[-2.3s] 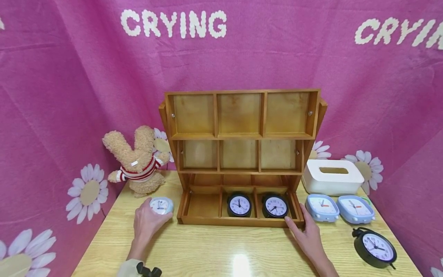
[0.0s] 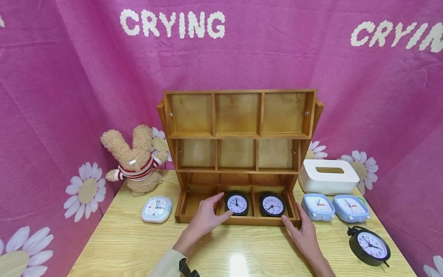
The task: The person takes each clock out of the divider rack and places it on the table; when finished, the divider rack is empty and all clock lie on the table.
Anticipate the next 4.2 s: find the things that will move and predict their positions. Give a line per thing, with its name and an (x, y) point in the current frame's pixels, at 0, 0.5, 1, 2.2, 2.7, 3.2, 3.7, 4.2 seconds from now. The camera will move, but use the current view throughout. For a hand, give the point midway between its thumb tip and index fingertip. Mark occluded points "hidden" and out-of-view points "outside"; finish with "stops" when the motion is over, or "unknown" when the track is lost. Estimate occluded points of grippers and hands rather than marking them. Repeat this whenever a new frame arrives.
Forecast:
round black alarm clock: (237, 204) (237, 203) (238, 203) (239, 200) (235, 195) (223, 194) (198, 202) (170, 204)
left hand: (231, 199) (237, 199) (240, 207) (242, 203) (238, 194) (227, 193) (204, 200) (177, 203)

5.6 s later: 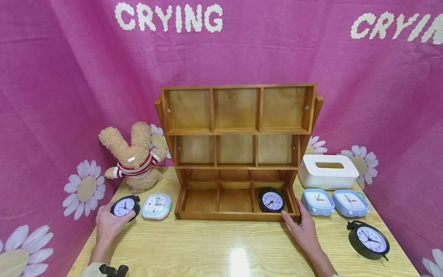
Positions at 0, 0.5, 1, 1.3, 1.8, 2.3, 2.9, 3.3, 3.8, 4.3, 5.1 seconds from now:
left hand: (132, 205) (127, 205) (143, 196) (168, 195) (202, 198) (236, 196) (267, 196) (273, 198) (278, 203) (279, 204) (274, 192)

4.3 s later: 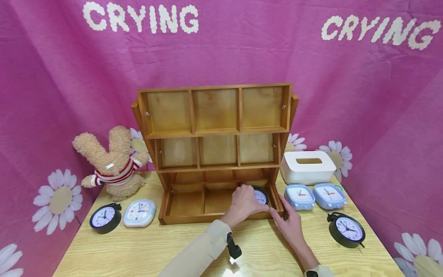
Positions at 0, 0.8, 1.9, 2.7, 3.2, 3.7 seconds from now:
round black alarm clock: (259, 198) (256, 191) (223, 201) (165, 226) (133, 246) (109, 255)
left hand: (263, 201) (258, 190) (227, 199) (172, 221) (141, 239) (119, 248)

